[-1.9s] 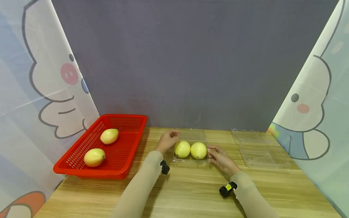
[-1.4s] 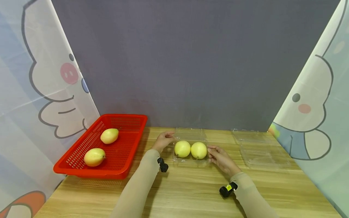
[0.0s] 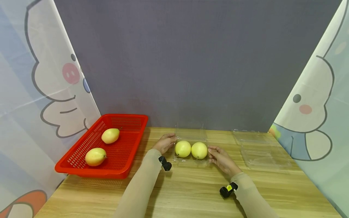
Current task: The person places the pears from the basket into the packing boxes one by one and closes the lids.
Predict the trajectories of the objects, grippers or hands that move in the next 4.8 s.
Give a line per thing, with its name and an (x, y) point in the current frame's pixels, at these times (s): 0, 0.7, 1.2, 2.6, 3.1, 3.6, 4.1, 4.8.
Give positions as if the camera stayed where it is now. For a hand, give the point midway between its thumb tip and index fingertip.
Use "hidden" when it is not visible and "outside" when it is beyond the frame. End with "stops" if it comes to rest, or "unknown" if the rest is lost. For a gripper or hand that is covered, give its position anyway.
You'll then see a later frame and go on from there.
left hand: (175, 138) (176, 137) (176, 135) (175, 128) (176, 128) (178, 134) (178, 137) (178, 140)

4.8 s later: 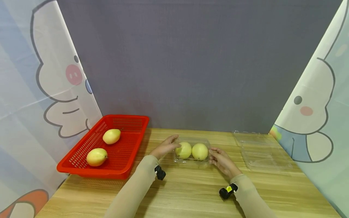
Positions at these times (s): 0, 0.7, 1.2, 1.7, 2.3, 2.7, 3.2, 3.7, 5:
right hand: (211, 152) (211, 153) (213, 156) (212, 162) (210, 167) stops

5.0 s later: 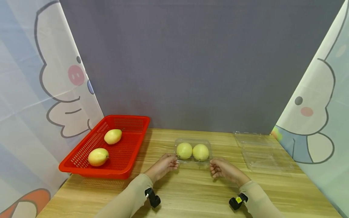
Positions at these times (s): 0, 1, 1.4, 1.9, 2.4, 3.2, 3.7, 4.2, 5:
left hand: (176, 161) (176, 161) (176, 161) (176, 161) (175, 155) (183, 154) stops
right hand: (211, 168) (211, 168) (211, 168) (211, 168) (211, 168) (211, 168) (212, 164) (214, 154) (206, 158)

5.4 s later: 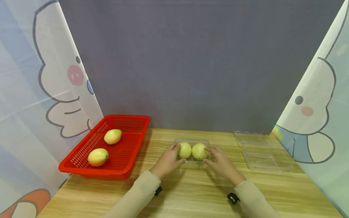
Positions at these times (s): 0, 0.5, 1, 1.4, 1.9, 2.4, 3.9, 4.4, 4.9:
clear plastic box with two pears: (192, 151) (188, 148) (182, 144) (180, 143) (177, 141) (173, 138) (170, 134) stops
left hand: (183, 154) (177, 152) (171, 148) (169, 147) (166, 145) (162, 141) (156, 136) stops
right hand: (205, 157) (199, 154) (193, 150) (190, 148) (187, 147) (182, 143) (179, 137) stops

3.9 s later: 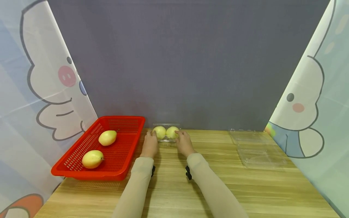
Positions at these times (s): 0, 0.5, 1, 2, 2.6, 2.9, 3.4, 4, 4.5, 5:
left hand: (152, 136) (152, 135) (152, 136) (154, 137) (164, 148) (171, 153) (180, 157) (193, 159) (205, 158) (214, 157)
right hand: (174, 137) (175, 137) (174, 139) (178, 145) (183, 150) (187, 152) (197, 155) (213, 153) (231, 151) (245, 150)

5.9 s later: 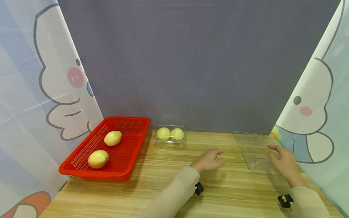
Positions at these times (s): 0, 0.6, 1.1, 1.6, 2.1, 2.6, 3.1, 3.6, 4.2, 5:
empty clear plastic clamshell box: (262, 151) (262, 151) (262, 151) (262, 152) (260, 152) (254, 152) (249, 152) (245, 152) (235, 151) (223, 150)
left hand: (227, 158) (230, 158) (234, 158) (237, 159) (240, 160) (243, 161) (242, 160) (238, 159) (228, 159) (211, 159)
right hand: (274, 151) (289, 154) (292, 157) (293, 161) (289, 161) (283, 161) (277, 160) (274, 159) (264, 157) (247, 158)

